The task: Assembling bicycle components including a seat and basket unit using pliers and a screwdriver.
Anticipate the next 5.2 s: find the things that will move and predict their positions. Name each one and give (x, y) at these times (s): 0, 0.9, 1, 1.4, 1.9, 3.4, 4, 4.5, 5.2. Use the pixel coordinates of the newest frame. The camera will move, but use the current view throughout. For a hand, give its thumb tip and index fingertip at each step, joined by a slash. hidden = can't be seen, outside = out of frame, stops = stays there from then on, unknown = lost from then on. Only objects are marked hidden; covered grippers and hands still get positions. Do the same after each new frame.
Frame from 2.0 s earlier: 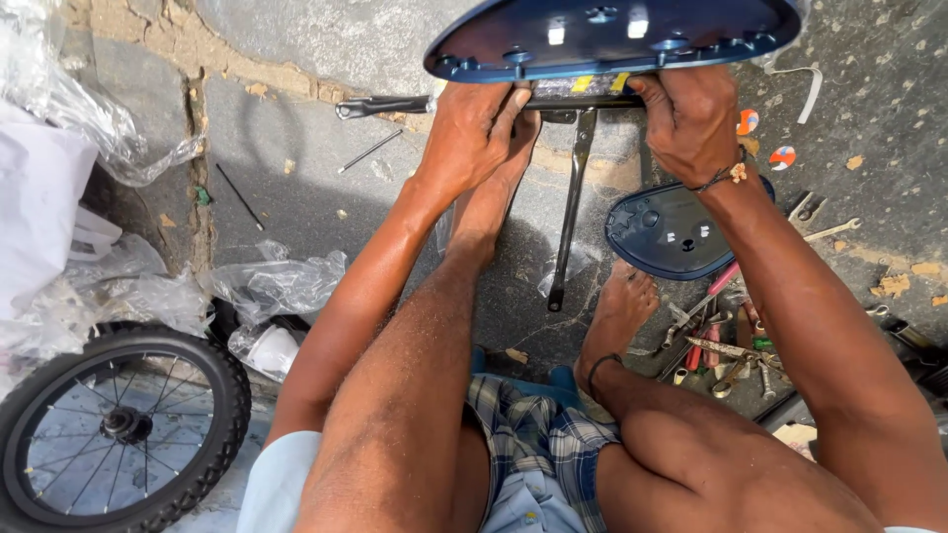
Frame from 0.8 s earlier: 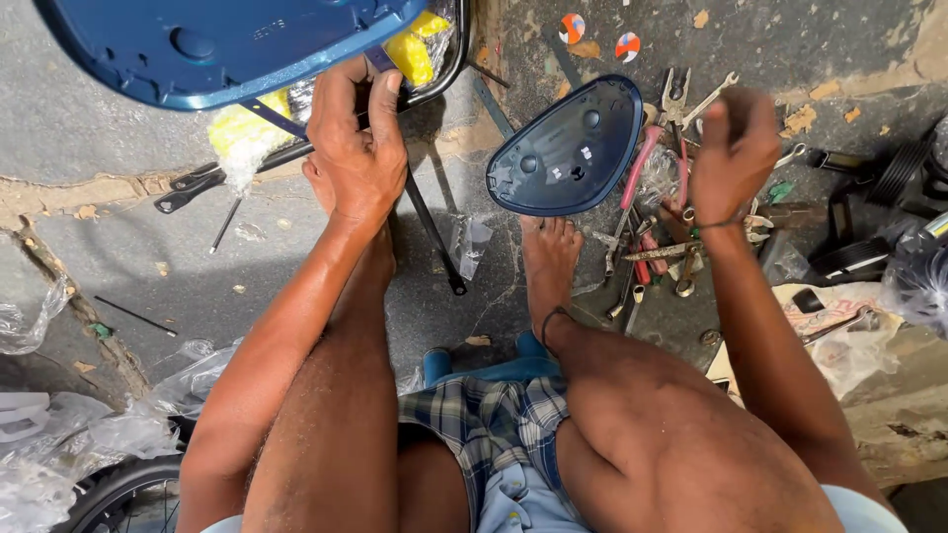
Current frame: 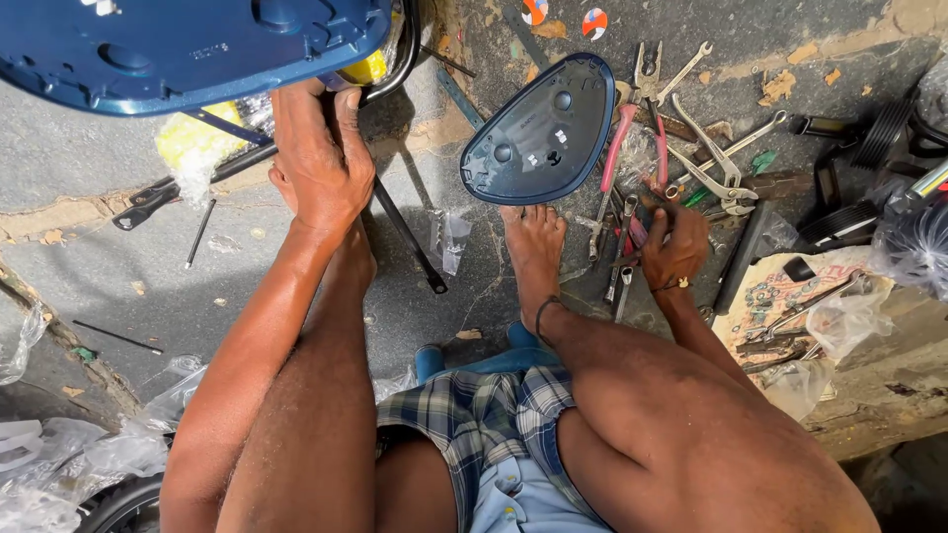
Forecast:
black carrier seat frame with blue plastic backrest: (230, 67) (219, 80) (215, 80) (238, 90) (240, 86) (241, 111) (265, 98) (284, 102) (212, 156)
blue plastic backrest plate with two metal strips: (539, 136) (494, 124) (477, 128) stops
long pink-handled screwdriver: hidden hidden hidden (711, 176) outside hidden (399, 189) (643, 155) (486, 172)
left hand: (351, 91)/(340, 86) (352, 98)/(343, 83) (349, 100)/(342, 89) (356, 101)/(349, 84) (347, 119)/(341, 104) (348, 151)/(336, 121) (343, 151)/(340, 112) (348, 134)/(347, 116) (302, 213)/(293, 206)
right hand: (663, 211)/(666, 208) (599, 193)/(610, 182) (612, 196)/(624, 191) (710, 141)/(710, 134) (492, 230)/(496, 231) unknown

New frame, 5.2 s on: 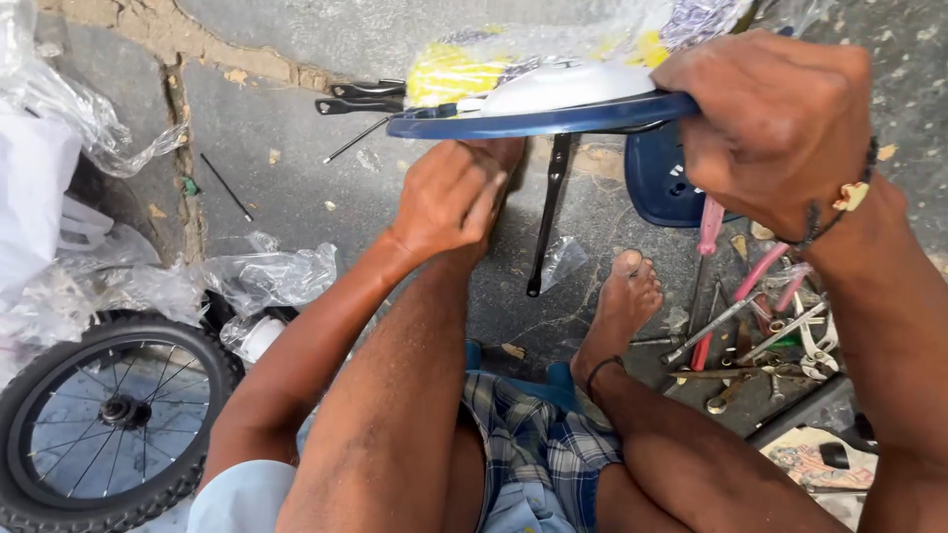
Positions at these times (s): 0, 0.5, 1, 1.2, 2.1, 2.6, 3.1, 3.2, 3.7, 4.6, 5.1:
black carrier seat frame with blue plastic backrest: (545, 107) (510, 90) (547, 103) stops
small clear plastic screw packet: hidden hidden hidden hidden (722, 245) (697, 248) (715, 214) (699, 230) (662, 304) (707, 172) (714, 196)
small silver screws: hidden hidden hidden hidden hidden hidden hidden hidden hidden (697, 177) (635, 196)
left hand: (492, 171)/(490, 162) (483, 104)/(488, 99) (479, 115)/(481, 116) (464, 114)/(461, 120) (718, 276)/(719, 241) (708, 235)/(711, 229) (694, 226)/(686, 225) (691, 224)/(682, 223) (650, 290)/(677, 284) (672, 138)/(712, 135) (668, 137)/(703, 158)
right hand: (691, 95)/(677, 75) (662, 90)/(641, 83) (758, 133)/(772, 117) (709, 175)/(723, 165) (767, 263)/(761, 245) (738, 224)/(758, 229) (793, 192)/(794, 166) (754, 215)/(755, 185) (652, 247)/(641, 233) (777, 179)/(773, 173) (745, 182)/(759, 184)

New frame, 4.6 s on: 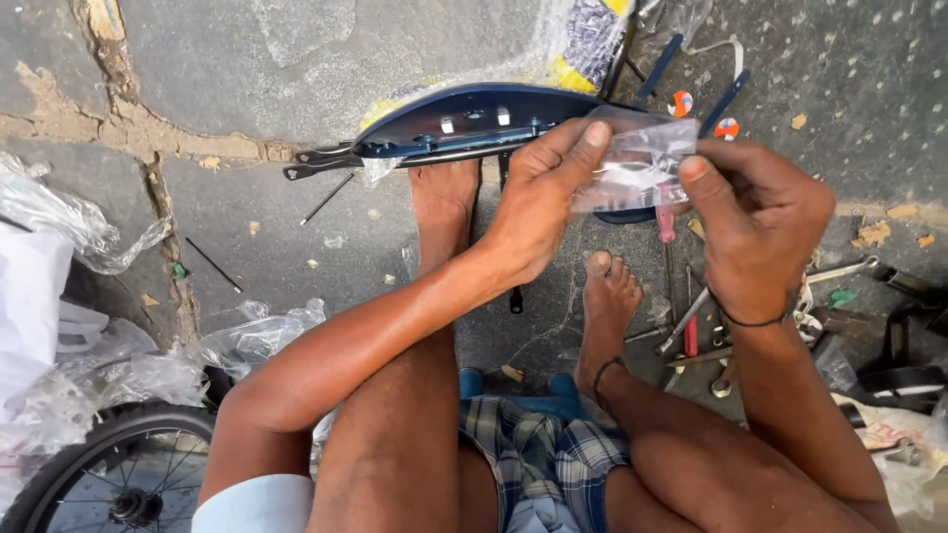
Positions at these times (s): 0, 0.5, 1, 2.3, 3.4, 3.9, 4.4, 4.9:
black carrier seat frame with blue plastic backrest: (477, 124) (477, 124) (477, 124) (477, 124) (457, 83) (452, 76) (398, 102) outside
red-handled screwdriver: (690, 321) (690, 321) (690, 321) hidden (698, 329) (795, 142) (829, 239) (745, 323)
small clear plastic screw packet: (637, 163) (648, 183) hidden hidden hidden hidden hidden hidden
small silver screws: (630, 169) (583, 195) (565, 183) hidden hidden hidden hidden hidden
left hand: (601, 137)/(637, 133) (600, 139)/(636, 154) (544, 117)/(623, 151) (373, 177)/(343, 92) (446, 175)/(418, 141) (431, 166)/(415, 143) (398, 151)/(367, 106) (529, 471)/(493, 359)
right hand: (693, 158)/(692, 156) (667, 164)/(682, 166) (642, 193)/(626, 180) (712, 262)/(715, 260) (754, 308)/(744, 308) (761, 140)/(781, 133) (830, 214)/(846, 210) unknown

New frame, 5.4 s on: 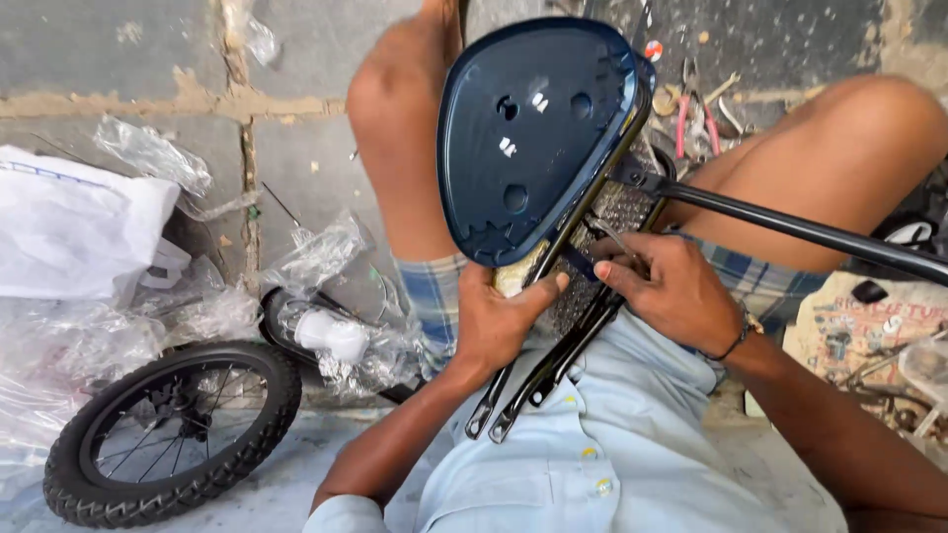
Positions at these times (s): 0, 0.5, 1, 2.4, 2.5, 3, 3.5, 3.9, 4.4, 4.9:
black carrier seat frame with blue plastic backrest: (555, 170) (567, 158) (585, 152) (598, 148) (594, 153) (592, 161) (586, 161) (591, 162) (590, 168) (589, 171)
red-handled screwdriver: (625, 249) (679, 237) (675, 183) (652, 170) (651, 169) (636, 165) (718, 230) (737, 234) (711, 228) (708, 231)
left hand: (561, 280)/(545, 245) (581, 263)/(570, 227) (614, 233)/(569, 189) (613, 223)/(573, 189) (615, 222)/(572, 188) (605, 212)/(580, 192) (597, 204)/(575, 197) (600, 212)/(581, 203) (606, 212)/(592, 202) (605, 213)/(590, 202)
right hand: (599, 271)/(597, 255) (634, 250)/(633, 256) (616, 220)/(618, 232) (624, 199)/(619, 187) (624, 200)/(619, 186) (614, 196)/(607, 184) (700, 200)/(668, 208) (752, 300)/(741, 233) (764, 257)/(737, 221) (764, 265)/(737, 226)

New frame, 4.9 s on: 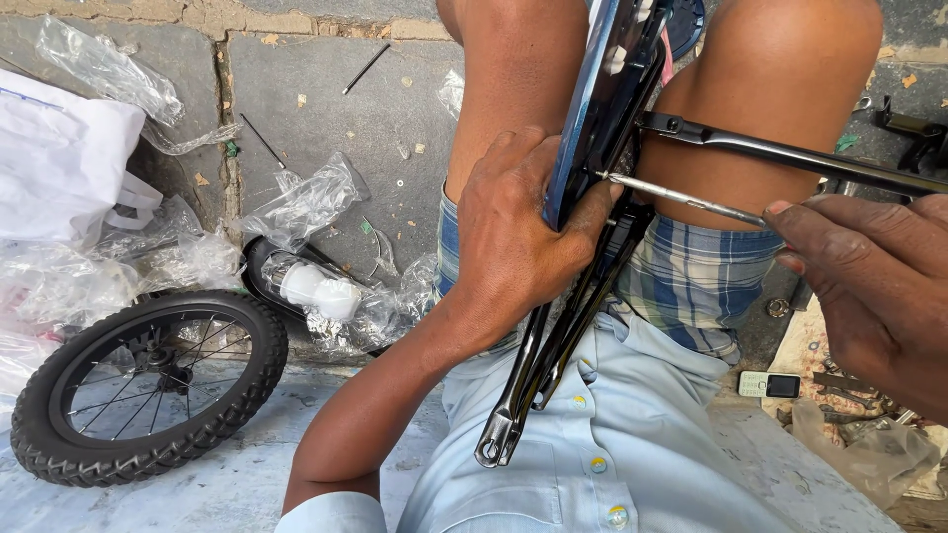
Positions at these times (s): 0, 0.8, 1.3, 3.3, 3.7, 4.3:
red-handled screwdriver: (733, 215) (732, 215) (730, 219) (737, 245) (724, 242) (725, 222)
right hand: (793, 262)/(772, 213) (811, 261)/(778, 222) (794, 320)/(779, 222) (748, 249)/(746, 258) (738, 251)/(744, 279) (741, 259)/(762, 203)

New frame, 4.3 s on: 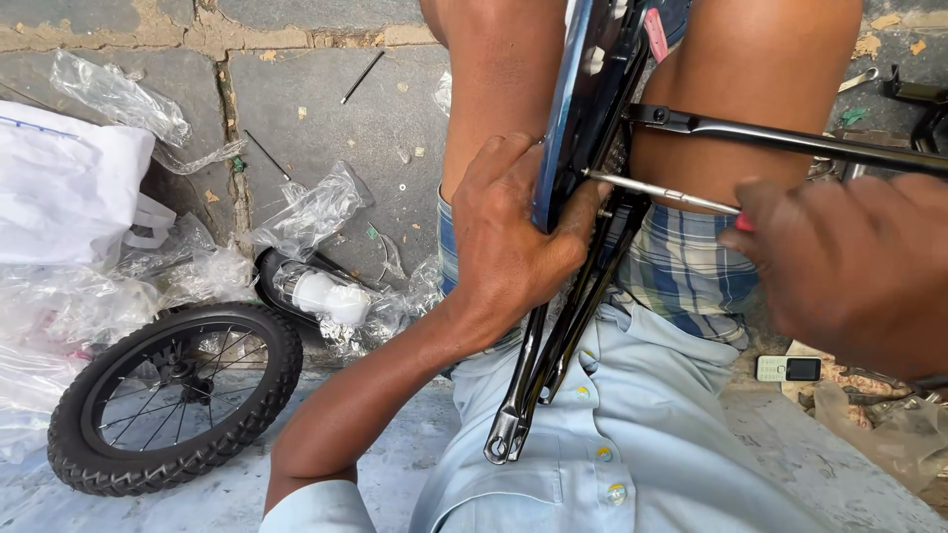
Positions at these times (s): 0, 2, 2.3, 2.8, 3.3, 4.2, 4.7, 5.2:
black carrier seat frame with blue plastic backrest: (582, 126) (501, 154) (551, 166) (561, 153) (508, 189) (495, 237) (550, 187) (566, 153)
red-handled screwdriver: (718, 209) outside (699, 201) (779, 99) outside outside outside (807, 217)
small silver screws: (584, 172) (471, 223) (524, 226) (543, 214) (488, 247) (484, 308) (534, 262) (559, 226)
left hand: (595, 192)/(578, 171) (482, 241)/(456, 193) (528, 243)/(513, 205) (552, 226)/(537, 202) (493, 267)/(456, 216) (490, 319)/(464, 293) (546, 280)/(526, 243) (551, 253)/(541, 218)
right hand: (736, 245)/(755, 188) (936, 117)/(930, 125) (665, 234)/(697, 183) (705, 135)/(711, 107) outside outside outside (789, 208)/(768, 207)

